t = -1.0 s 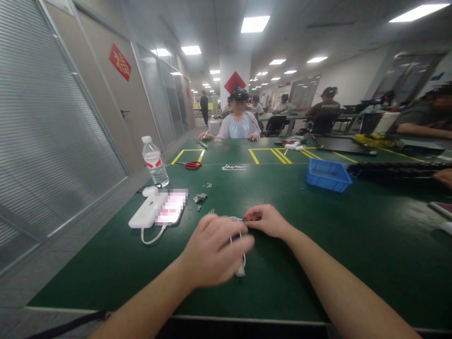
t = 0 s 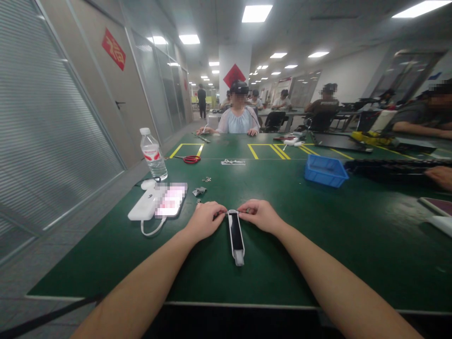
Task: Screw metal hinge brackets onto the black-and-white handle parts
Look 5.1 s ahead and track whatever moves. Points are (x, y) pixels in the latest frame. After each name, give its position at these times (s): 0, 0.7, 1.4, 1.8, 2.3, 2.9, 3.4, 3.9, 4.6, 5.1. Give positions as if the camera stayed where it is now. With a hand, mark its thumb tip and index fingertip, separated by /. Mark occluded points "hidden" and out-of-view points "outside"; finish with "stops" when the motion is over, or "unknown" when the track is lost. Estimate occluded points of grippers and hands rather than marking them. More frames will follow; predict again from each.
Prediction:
small metal nut: hidden hidden hidden hidden hidden hidden (210, 207) (221, 213) stops
left hand: (224, 215)/(228, 215) (227, 216)/(227, 216) (226, 218)/(227, 214) (226, 215)/(226, 215) (226, 215)/(225, 209) (207, 207)/(208, 206) (209, 209)/(210, 209) (220, 214)/(221, 215) stops

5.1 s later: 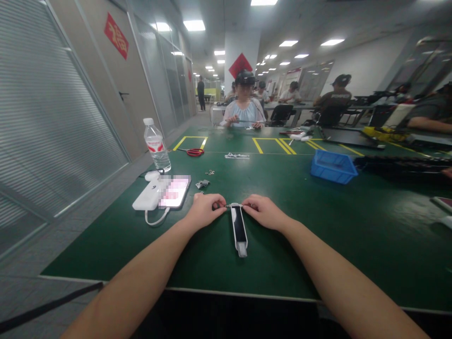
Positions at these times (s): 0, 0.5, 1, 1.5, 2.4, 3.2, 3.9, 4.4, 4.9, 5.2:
left hand: (225, 209)/(225, 208) (226, 209)/(226, 207) (229, 209)/(229, 207) (231, 208)/(230, 207) (228, 209)/(228, 206) (212, 204)/(220, 191) (214, 202)/(219, 197) (216, 201)/(219, 200) (215, 203)/(222, 199) (217, 202)/(225, 196)

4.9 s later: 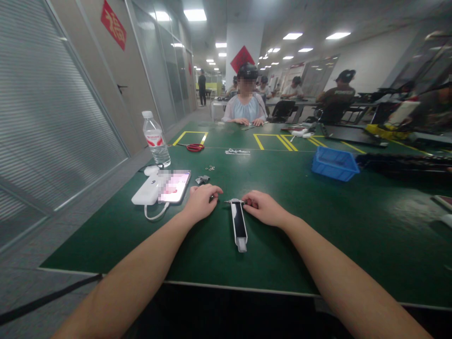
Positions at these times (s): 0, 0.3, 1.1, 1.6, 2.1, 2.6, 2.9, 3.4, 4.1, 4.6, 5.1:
small metal nut: (218, 195) (221, 193) (233, 200) (234, 200) (246, 200) (245, 202) stops
left hand: (215, 198)/(222, 194) (217, 197)/(225, 192) (233, 203)/(233, 196) (234, 203)/(235, 198) (225, 201)/(227, 197) (224, 202)/(227, 202) stops

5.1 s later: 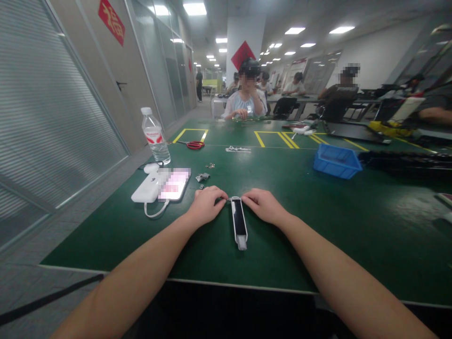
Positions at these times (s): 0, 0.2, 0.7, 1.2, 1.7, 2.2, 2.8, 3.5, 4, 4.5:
small metal nut: hidden hidden hidden hidden (212, 194) (212, 193) (224, 197) stops
left hand: (224, 200)/(228, 201) (224, 200)/(228, 201) (224, 200)/(227, 201) (225, 202)/(227, 201) (208, 193)/(212, 191) (210, 194)/(211, 195) (221, 198)/(224, 198) stops

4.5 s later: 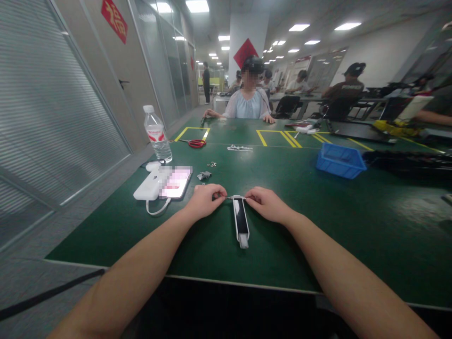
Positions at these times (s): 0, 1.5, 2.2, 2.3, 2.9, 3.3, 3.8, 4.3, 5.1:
small metal nut: (218, 192) (218, 192) (218, 192) (218, 192) (218, 192) (218, 192) (218, 192) (219, 193) (228, 191)
left hand: (223, 198)/(226, 199) (226, 200)/(229, 197) (229, 200)/(231, 198) (229, 200)/(231, 198) (228, 201)/(232, 197) (220, 197)/(223, 186) (217, 194)/(220, 186) (218, 194)/(219, 194) (226, 194)/(229, 189)

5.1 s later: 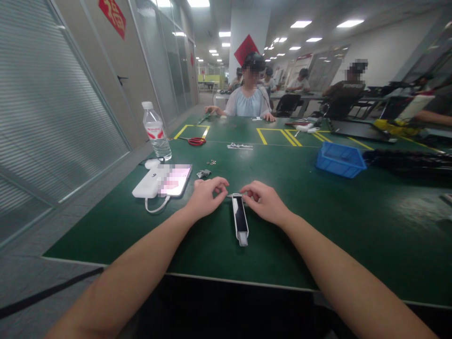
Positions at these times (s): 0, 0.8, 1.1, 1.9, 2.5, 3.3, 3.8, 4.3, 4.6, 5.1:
small metal nut: (227, 189) (237, 197) (237, 196) (246, 191) (247, 195) (246, 197) stops
left hand: (225, 192)/(228, 188) (234, 202)/(237, 196) (234, 199)/(234, 199) (230, 198)/(233, 194) (226, 198)/(227, 198) stops

